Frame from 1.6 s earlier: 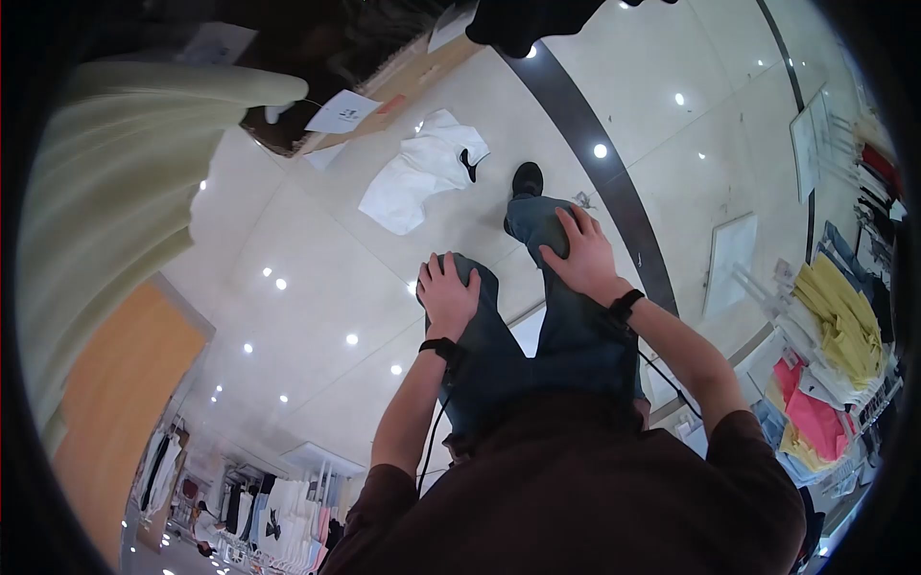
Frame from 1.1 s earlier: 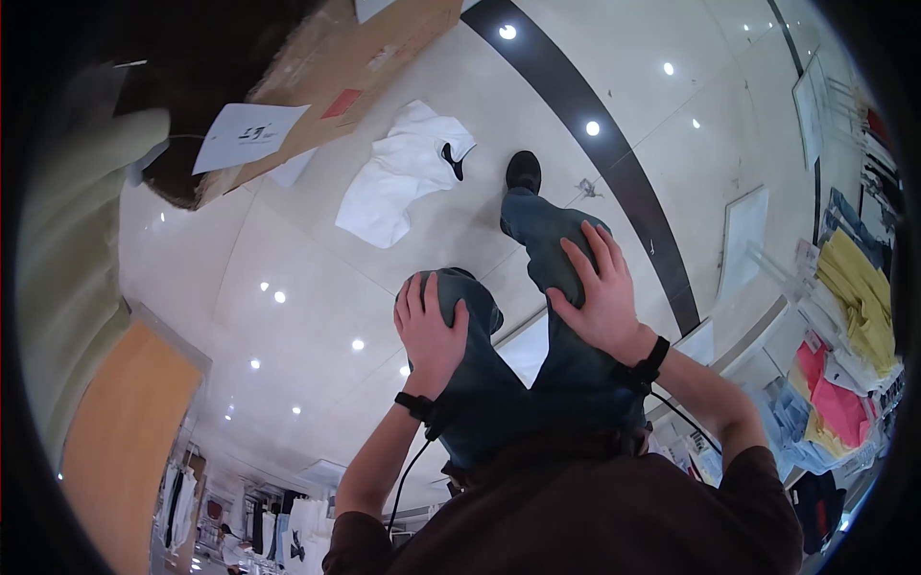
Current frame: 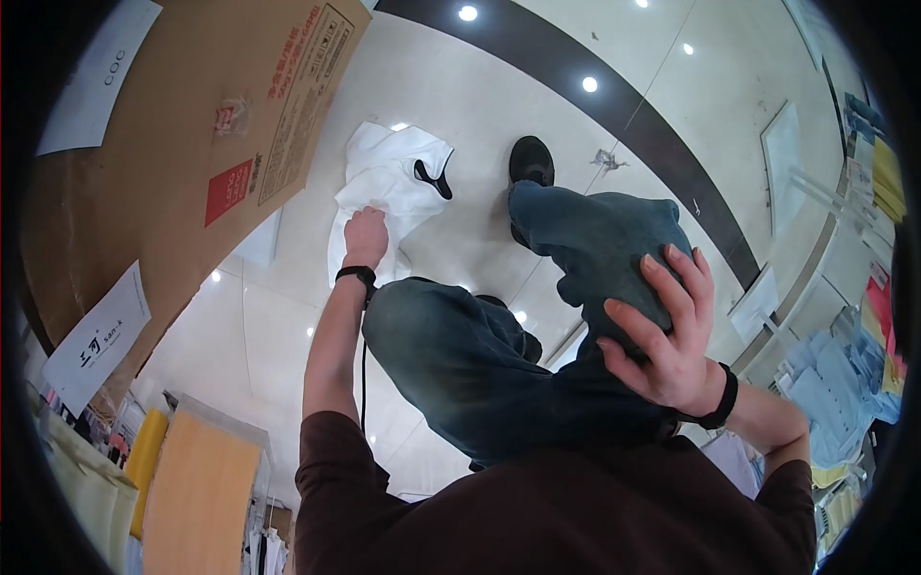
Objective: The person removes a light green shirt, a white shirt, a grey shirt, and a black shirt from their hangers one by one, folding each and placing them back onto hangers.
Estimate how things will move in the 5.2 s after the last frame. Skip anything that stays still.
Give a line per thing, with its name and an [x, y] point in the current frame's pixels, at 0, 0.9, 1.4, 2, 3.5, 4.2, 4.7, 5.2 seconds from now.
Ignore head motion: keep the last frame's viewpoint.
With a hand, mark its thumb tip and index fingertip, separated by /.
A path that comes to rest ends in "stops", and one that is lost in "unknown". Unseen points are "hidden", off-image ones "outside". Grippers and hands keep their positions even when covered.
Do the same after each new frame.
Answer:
white shirt with black trim: [390, 187] [458, 345] hidden hidden outside hidden outside outside
left hand: [386, 229]/[381, 221] [486, 423]/[464, 389] unknown
right hand: [614, 339]/[612, 308] [597, 434]/[607, 402] outside unknown

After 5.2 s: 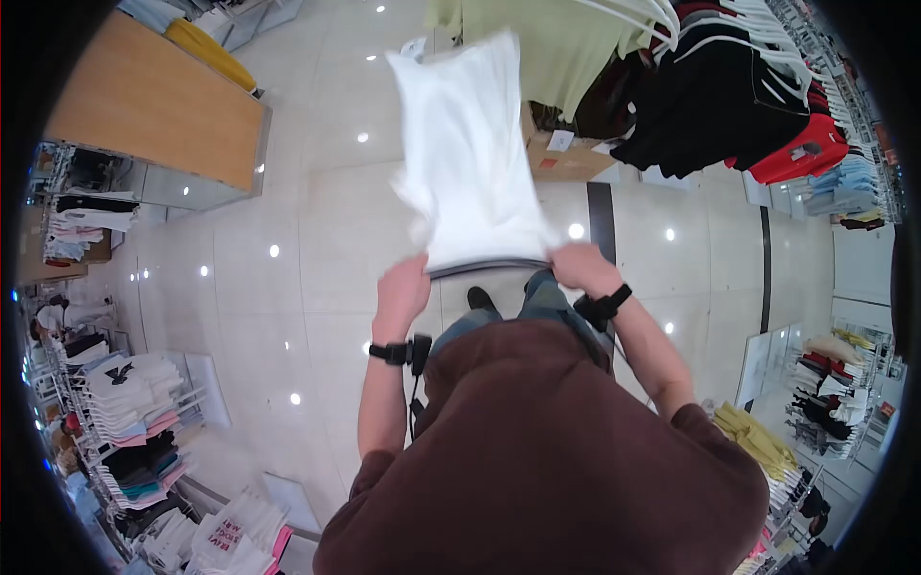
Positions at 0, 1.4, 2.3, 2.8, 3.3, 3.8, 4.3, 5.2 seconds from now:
white shirt with black trim: [468, 161] [516, 219] [596, 109] [591, 103] [600, 113] [626, 115] [687, 73] [593, 77]
white plastic hanger: hidden outside outside outside outside [781, 41] [723, 62] [646, 76]
left hand: [417, 274]/[423, 257] [495, 190]/[513, 190] [575, 86]/[584, 89] [572, 82]/[581, 84] [586, 89]/[591, 92] [608, 91]/[613, 93] [685, 60]/[656, 43] [549, 41]/[558, 41]
right hand: [562, 268]/[558, 263] [620, 104]/[623, 79] [669, 4]/[658, 0] [702, 2]/[696, 2] [773, 86]/[764, 87] [789, 96]/[775, 95] [757, 89]/[733, 93] [676, 89]/[674, 105]

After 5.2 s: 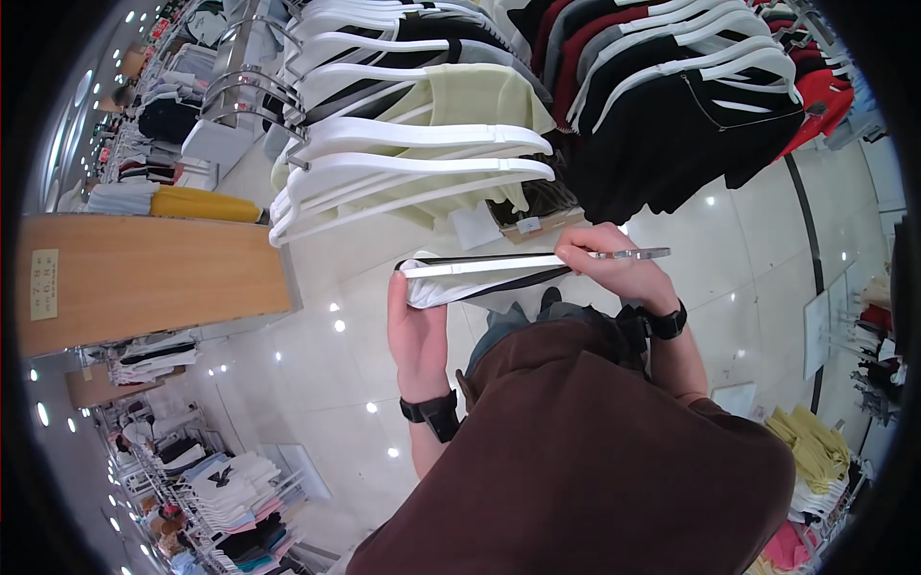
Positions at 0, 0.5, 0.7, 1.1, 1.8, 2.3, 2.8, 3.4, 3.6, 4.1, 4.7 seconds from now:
white shirt with black trim: [458, 285] [513, 278] [511, 273] [514, 280] [520, 275] [522, 290] [526, 292] [554, 262] [584, 251] [535, 176] [330, 182]
white plastic hanger: [511, 263] [531, 287] [534, 266] [535, 273] [508, 240] [523, 247] [518, 253] [547, 246] [570, 232] [509, 133] [363, 110]
white plastic hanger: [389, 134] [389, 134] [389, 134] [389, 134] [389, 134] [389, 134] [389, 134] [383, 137] [385, 161] [373, 169] [365, 170]
bunch of empty white hangers: [389, 177] [389, 177] [389, 177] [389, 177] [389, 177] [389, 177] [389, 177] [387, 177] [387, 201] [384, 211] [384, 209]
left hand: [394, 279]/[408, 261] [481, 275]/[480, 265] [488, 276]/[480, 258] [500, 280]/[490, 261] [440, 289]/[432, 286] [467, 303]/[455, 305] [456, 313]/[448, 305] [347, 212]/[368, 200] [347, 240]/[370, 240] [350, 235]/[365, 245] [360, 249]/[373, 255]
right hand: [561, 250]/[571, 261] [537, 288]/[556, 284] [540, 273]/[555, 270] [539, 284]/[549, 273] [591, 242]/[591, 217] [589, 248]/[597, 242] [590, 256]/[603, 253] [615, 261]/[632, 259] [623, 254]/[641, 256] [594, 169]/[618, 178] [444, 131]/[468, 126]

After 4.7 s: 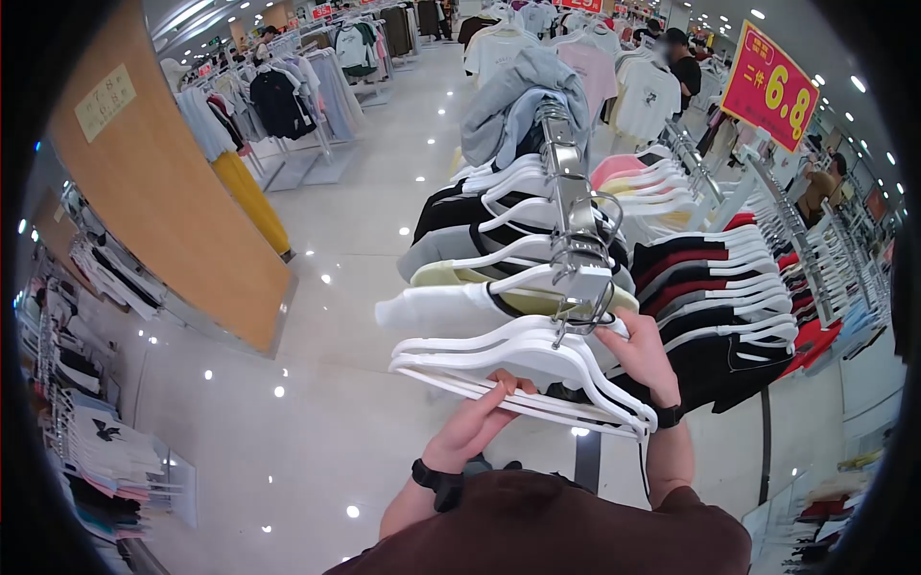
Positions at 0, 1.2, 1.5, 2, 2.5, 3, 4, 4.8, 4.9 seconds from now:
white shirt with black trim: [468, 306] [484, 282] [484, 292] [494, 286] stops
white plastic hanger: [547, 277] [546, 237] [552, 246] [552, 230] stops
grey shirt: [518, 89] [518, 89] [518, 89] [518, 89] [520, 103] [610, 65] [680, 482] [571, 434] [545, 430]
white plastic hanger: [532, 325] [537, 329] [538, 329] [547, 322] [533, 323] [535, 317] [533, 299] stops
bunch of empty white hangers: [530, 361] [527, 355] [528, 354] [533, 349] [519, 352] [524, 346] [518, 327] stops
left hand: [503, 382]/[510, 392] [507, 368]/[520, 361] [508, 370]/[522, 361] [512, 367]/[524, 364] [505, 382]/[510, 383] [507, 368]/[515, 379] [513, 460]/[562, 423] [527, 437]/[546, 429] [500, 398]/[525, 402]
right hand: [598, 329]/[609, 332] [596, 270]/[593, 290] [606, 294]/[597, 283] [603, 162]/[607, 140] [526, 67]/[525, 46] outside [799, 396]/[775, 389] [618, 401]/[625, 410] [596, 406]/[606, 416]

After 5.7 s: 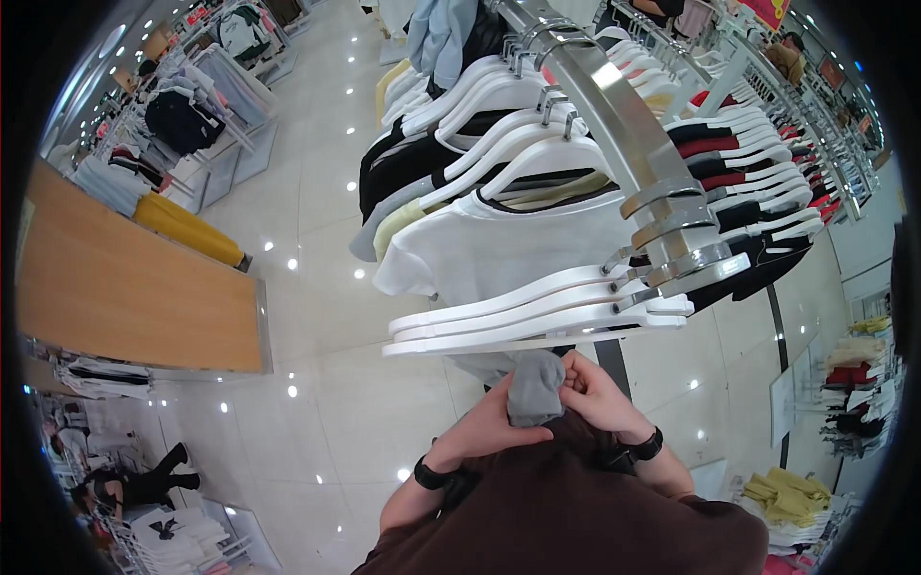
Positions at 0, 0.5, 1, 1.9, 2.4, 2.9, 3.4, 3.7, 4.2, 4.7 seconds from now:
grey shirt: [530, 384] [536, 379] [531, 387] [531, 376] [481, 373] [460, 380] [481, 391] [498, 392] [493, 396] [524, 413]
white plastic hanger: [568, 279] [568, 279] [568, 279] [568, 279] [568, 279] [568, 279] [571, 286] [567, 213] [787, 292] [789, 353]
left hand: [545, 407]/[544, 380] [517, 361]/[537, 355] [524, 378]/[529, 364] [477, 376]/[477, 369] [420, 368]/[424, 358] [475, 376]/[479, 365] [468, 382]/[475, 373] [481, 387]/[487, 378] [491, 383]/[494, 382] [522, 405]/[521, 414]
right hand: [552, 391]/[550, 378] [563, 376]/[567, 373] [554, 383]/[540, 381] [584, 365]/[572, 355] [564, 407]/[554, 399] [698, 286]/[693, 263] [645, 277]/[642, 267] [691, 250]/[682, 246] [787, 339]/[776, 326] [801, 353]/[777, 370]

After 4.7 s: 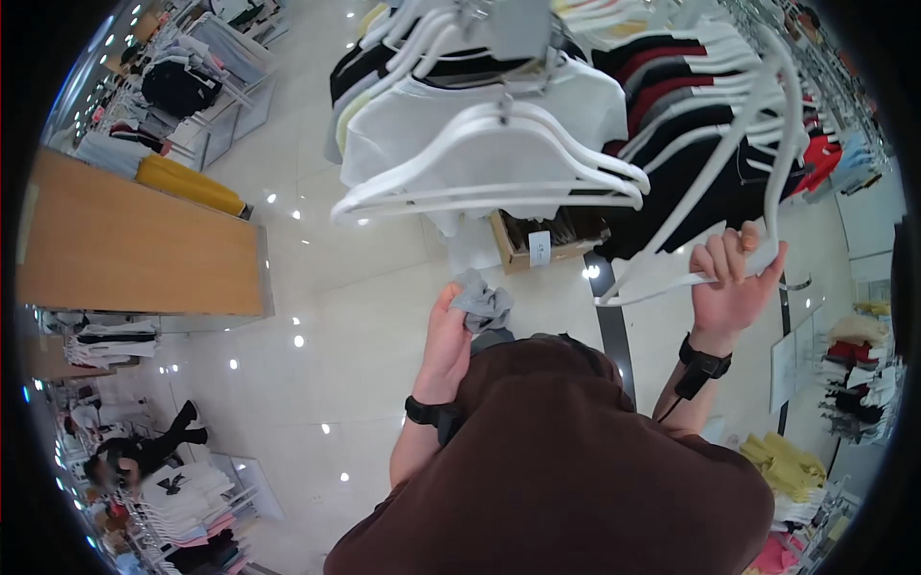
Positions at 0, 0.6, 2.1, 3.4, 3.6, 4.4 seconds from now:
grey shirt: [482, 305] [589, 385] [603, 362] [596, 367] [588, 366] [596, 297]
white plastic hanger: [748, 194] [646, 368] [634, 378] [609, 352] [603, 360] [616, 276]
left hand: [473, 288]/[472, 299] [552, 376]/[576, 348] [568, 371]/[558, 358] [509, 381]/[500, 388] [513, 384]/[504, 389] [561, 298]/[554, 275]
right hand: [784, 241]/[753, 250] [721, 357]/[676, 360] [641, 375]/[643, 374] [668, 342]/[674, 331] [661, 340]/[668, 326] [657, 281]/[654, 275]

